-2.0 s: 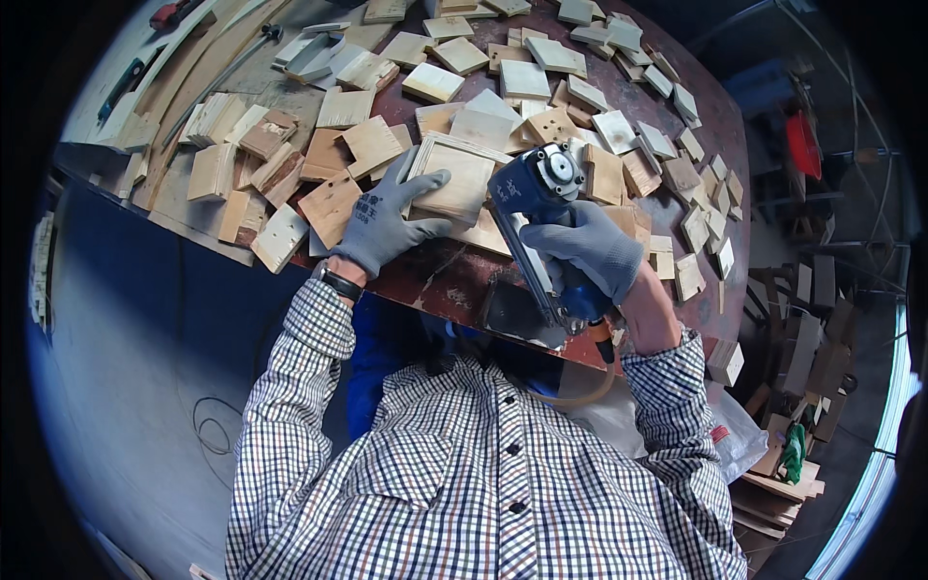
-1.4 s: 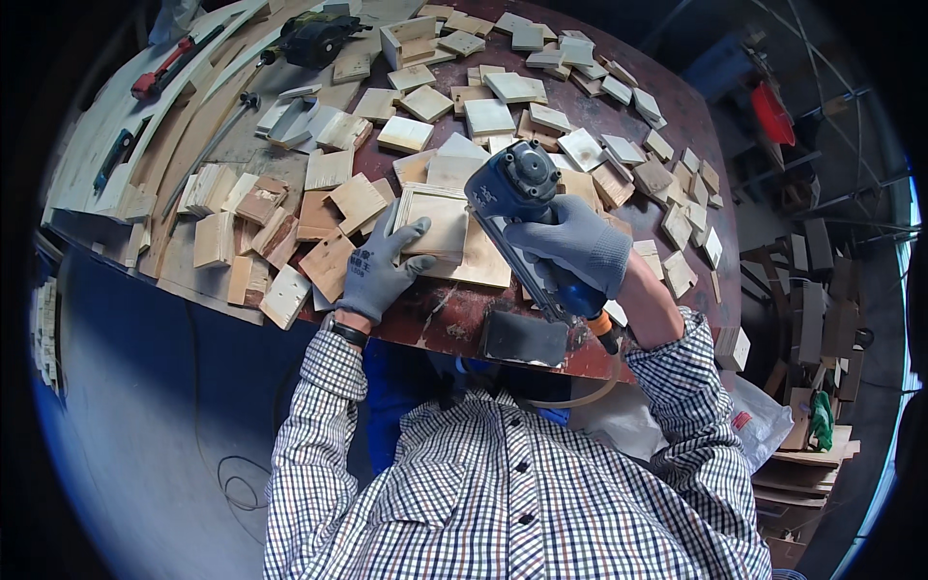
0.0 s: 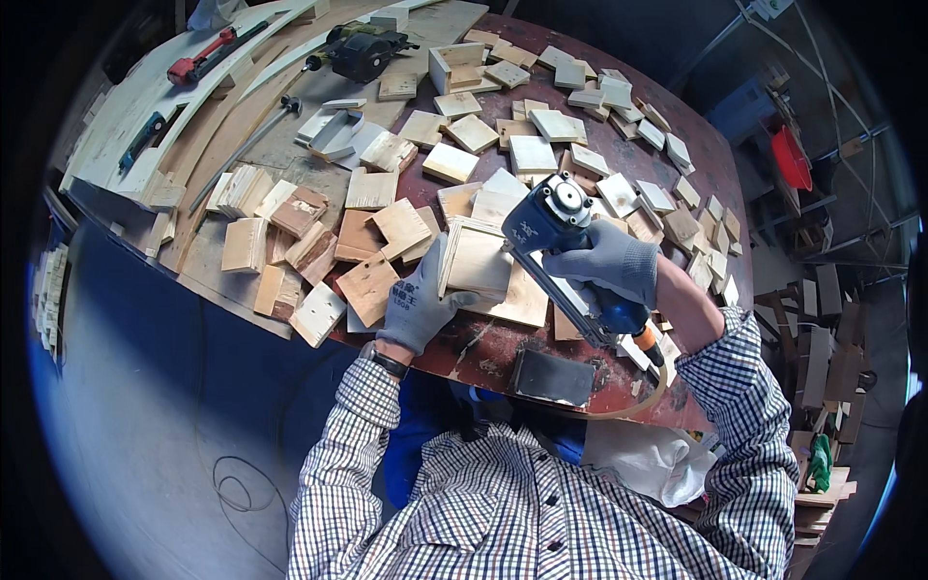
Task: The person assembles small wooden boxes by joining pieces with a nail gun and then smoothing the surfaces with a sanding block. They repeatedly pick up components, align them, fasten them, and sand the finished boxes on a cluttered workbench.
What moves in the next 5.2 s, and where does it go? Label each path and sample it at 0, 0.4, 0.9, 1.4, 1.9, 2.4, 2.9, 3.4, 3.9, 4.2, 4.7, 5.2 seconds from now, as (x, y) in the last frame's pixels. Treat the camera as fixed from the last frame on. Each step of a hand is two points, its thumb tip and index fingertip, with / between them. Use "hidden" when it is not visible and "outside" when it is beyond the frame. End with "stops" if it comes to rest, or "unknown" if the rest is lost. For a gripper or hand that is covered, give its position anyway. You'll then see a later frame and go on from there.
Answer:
blue pneumatic nail gun: (570, 251) (566, 252) (567, 250) (532, 282) (525, 276) (608, 320) (716, 363) (708, 362) (711, 374) stops
layered plywood block: (478, 262) (476, 264) (476, 262) (465, 258) (461, 261) (452, 250) (474, 259) (467, 253) (485, 267) (481, 268) (504, 346) (539, 381)
dark gray sanding block: (554, 377) (554, 377) (554, 377) (554, 377) (554, 377) (554, 377) (554, 377) (554, 377) (537, 372) (533, 373) (680, 354) (613, 391)
left hand: (481, 297)/(440, 236) (478, 298)/(438, 237) (479, 298)/(439, 236) (472, 293)/(443, 234) (472, 296)/(440, 236) (459, 287)/(425, 227) (469, 295)/(426, 223) (479, 280)/(480, 219) (501, 326)/(520, 268) (492, 312)/(496, 248) (419, 365)/(482, 302) (511, 440)/(516, 305)
right hand: (548, 268)/(555, 272) (550, 270)/(553, 269) (547, 269)/(553, 274) (512, 301)/(504, 285) (520, 295)/(519, 292) (532, 316)/(525, 307) (698, 354)/(726, 357) (682, 342)/(709, 347) (533, 401)/(548, 343) (533, 400)/(539, 350) (671, 379)/(688, 326) (605, 416)/(605, 345)

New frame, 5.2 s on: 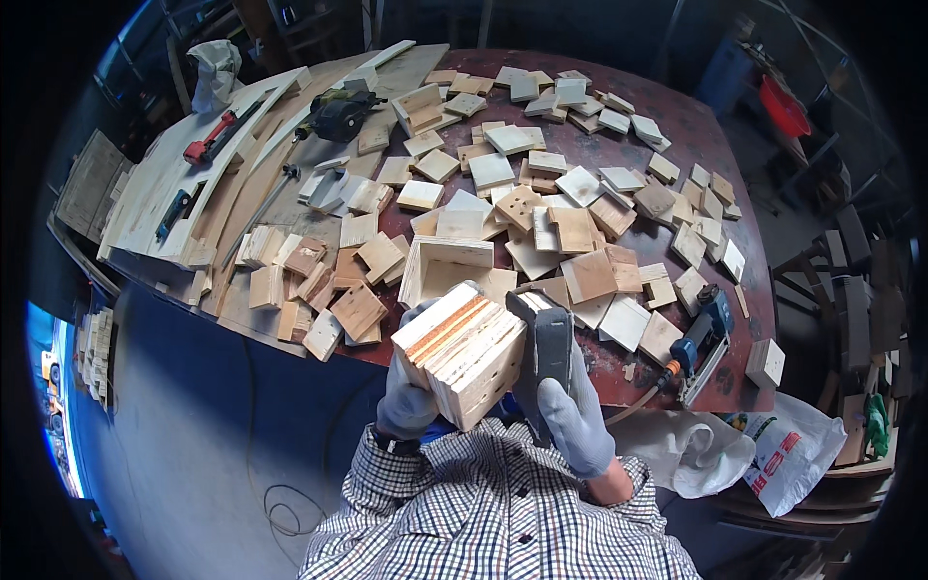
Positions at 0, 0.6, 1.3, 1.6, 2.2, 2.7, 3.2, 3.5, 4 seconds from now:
layered plywood block: (460, 352) (433, 328) (434, 349) (425, 341) (453, 365) (429, 335) (451, 358) stops
dark gray sanding block: (544, 360) (505, 379) (535, 277) (479, 385) (486, 293) (477, 379) (509, 327) (506, 316) (528, 294)
left hand: (421, 397)/(445, 294) (376, 329)/(427, 302) (387, 346)/(425, 311) (362, 336)/(423, 308) (397, 350)/(451, 325) (368, 335)/(432, 313) (478, 405)/(408, 305) (479, 399)/(411, 311) (481, 396)/(413, 320)
right hand: (539, 386)/(547, 321) (502, 434)/(519, 347) (527, 313)/(549, 243) (483, 429)/(469, 369) (487, 336)/(495, 270) (476, 425)/(468, 364) (512, 371)/(519, 294) (504, 355)/(520, 293) (524, 316)/(542, 269)

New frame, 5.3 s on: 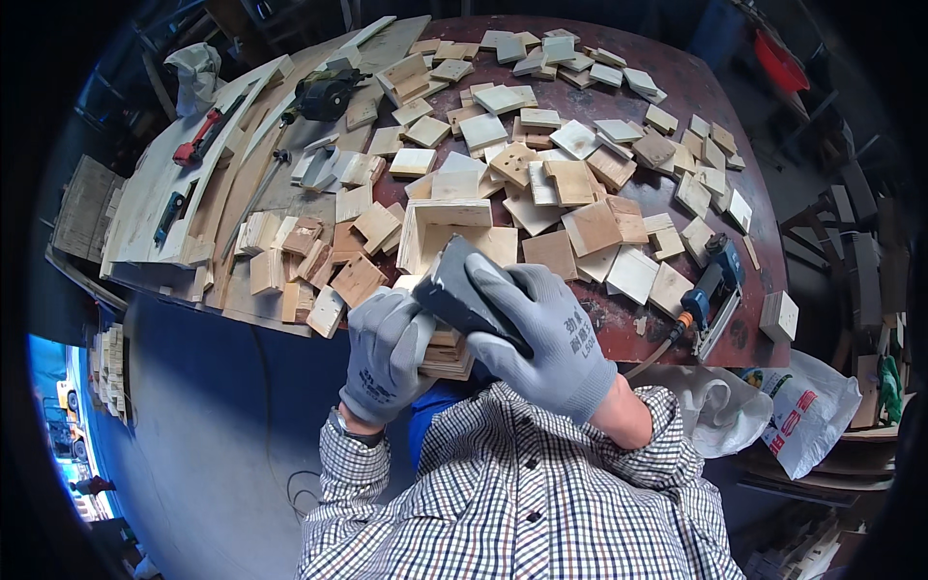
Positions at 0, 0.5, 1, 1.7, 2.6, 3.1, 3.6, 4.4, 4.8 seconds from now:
layered plywood block: (439, 341) (429, 302) (443, 293) (407, 294) (472, 332) (446, 323) (452, 331) (421, 323) (444, 330)
dark gray sanding block: (473, 296) (472, 316) (539, 250) (466, 299) (497, 243) (510, 289) (517, 266) (486, 300) (540, 243)
left hand: (451, 351)/(430, 315) (468, 335)/(401, 277) (478, 330)/(394, 268) (460, 323)/(404, 275) (493, 364)/(442, 290) (444, 344)/(450, 333) (474, 357)/(416, 315) (388, 340)/(427, 289) (388, 343)/(436, 293)
right hand: (479, 335)/(487, 260) (479, 384)/(480, 297) (535, 281)/(555, 224) (470, 358)/(459, 292) (498, 284)/(509, 219) (516, 339)/(521, 259) (520, 312)/(532, 242) (498, 359)/(512, 265) (524, 301)/(541, 225)

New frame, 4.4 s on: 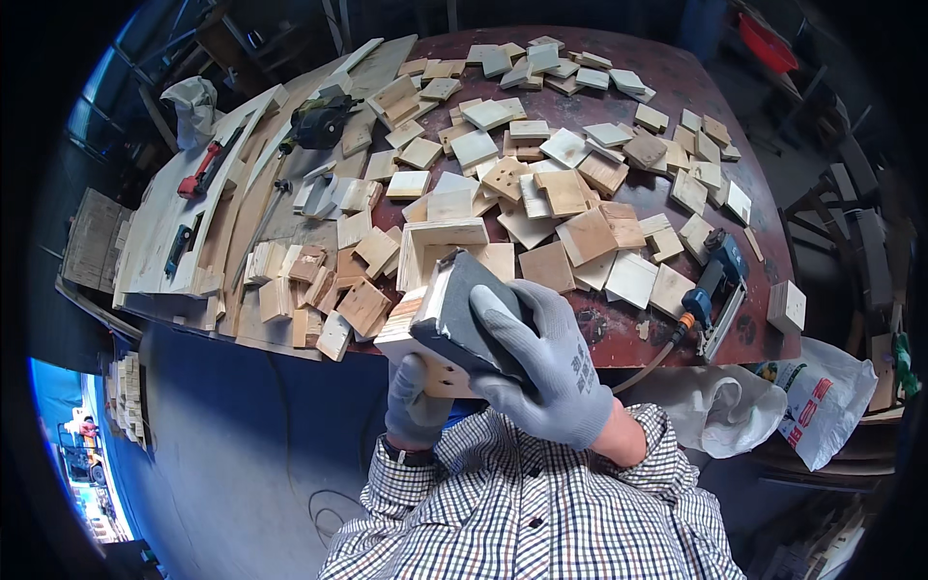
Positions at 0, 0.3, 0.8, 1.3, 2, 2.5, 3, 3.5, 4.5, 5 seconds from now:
layered plywood block: (419, 344) (441, 349) (425, 349) (447, 340) (455, 336) (422, 316) (462, 308) (469, 308) (484, 302) (497, 319)
dark gray sanding block: (473, 320) (524, 260) (517, 314) (519, 270) (495, 244) (515, 336) (529, 299) (561, 275) (554, 308) (577, 297)
left hand: (387, 362)/(424, 311) (387, 365)/(433, 314) (448, 394)/(387, 309) (375, 348)/(431, 305) (432, 334)/(489, 311) (401, 326)/(437, 296) (446, 327)/(453, 284) (444, 328)/(463, 286) (491, 328)/(446, 288) (461, 339)/(475, 294)
right hand: (488, 376)/(494, 285) (512, 318)/(523, 243) (530, 384)/(527, 289) (520, 326)/(528, 244) (502, 289)/(514, 215) (542, 389)/(518, 300) (519, 334)/(550, 262) (556, 296)/(581, 238) (565, 339)/(583, 271) (558, 338)/(584, 272)

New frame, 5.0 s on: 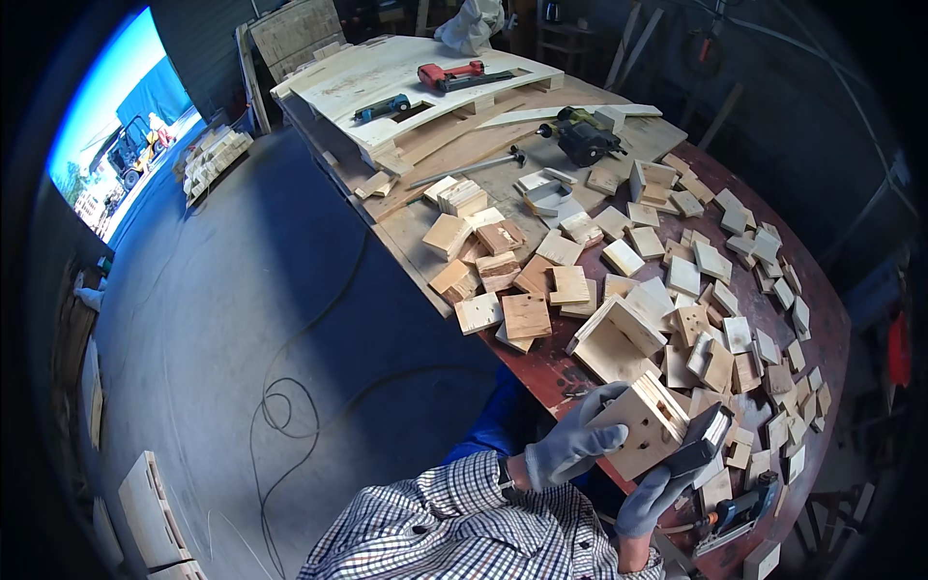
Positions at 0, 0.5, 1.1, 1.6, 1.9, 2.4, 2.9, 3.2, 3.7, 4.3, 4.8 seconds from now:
layered plywood block: (641, 423) (641, 416) (609, 398) (568, 404) (578, 397) (596, 417) (557, 392) (571, 386) (586, 377) (618, 411) (627, 403)
dark gray sanding block: (693, 449) (684, 435) (646, 432) (680, 401) (636, 450) (654, 410) (633, 403) (670, 389) (607, 464) (676, 410) (679, 408)
left hand: (618, 420)/(631, 391) (625, 426)/(625, 379) (609, 405)/(599, 361) (554, 387)/(606, 387) (575, 401)/(605, 376) (571, 375)/(614, 386) (584, 437)/(596, 384) (559, 363)/(608, 379) (564, 382)/(588, 353) (603, 385)/(611, 367) (616, 387)/(625, 364)
right hand: (663, 467)/(705, 436) (682, 451)/(708, 418) (624, 469)/(673, 421) (657, 452)/(706, 391) (619, 493)/(662, 430) (643, 453)/(683, 394) (614, 464)/(654, 393) (649, 428)/(688, 383) (589, 500)/(635, 444) (657, 441)/(695, 397) (669, 436)/(705, 396)

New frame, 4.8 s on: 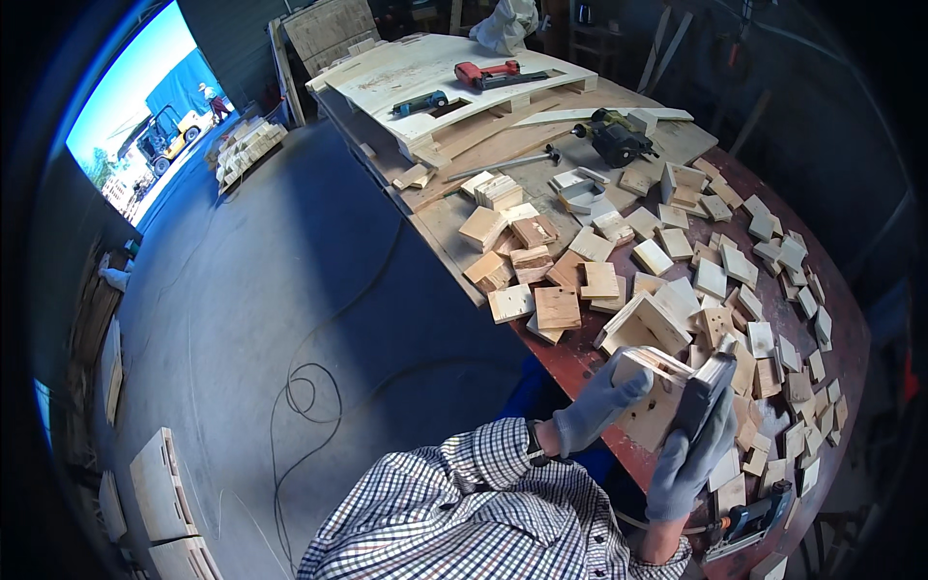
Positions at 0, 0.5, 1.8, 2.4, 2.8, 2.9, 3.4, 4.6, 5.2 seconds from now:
layered plywood block: (651, 396) (654, 405) (636, 402) (640, 406) (649, 420) (653, 417) (652, 425) (595, 365) (567, 379)
dark gray sanding block: (700, 402) (715, 403) (671, 414) (677, 412) (728, 404) (711, 409) (731, 408) (701, 422) (653, 380)
left hand: (641, 378)/(650, 358) (641, 382)/(649, 353) (647, 466)/(657, 357) (647, 472)/(663, 362) (653, 480)/(670, 370) (654, 477)/(669, 366) (636, 482)/(663, 373) (547, 331)/(606, 323) (590, 410)/(596, 355)
right hand: (690, 429)/(726, 391) (687, 436)/(724, 396) (666, 441)/(697, 396) (670, 445)/(702, 398) (718, 427)/(744, 389) (701, 437)/(730, 394) (712, 432)/(751, 391) (672, 464)/(723, 410) (646, 435)/(683, 368)

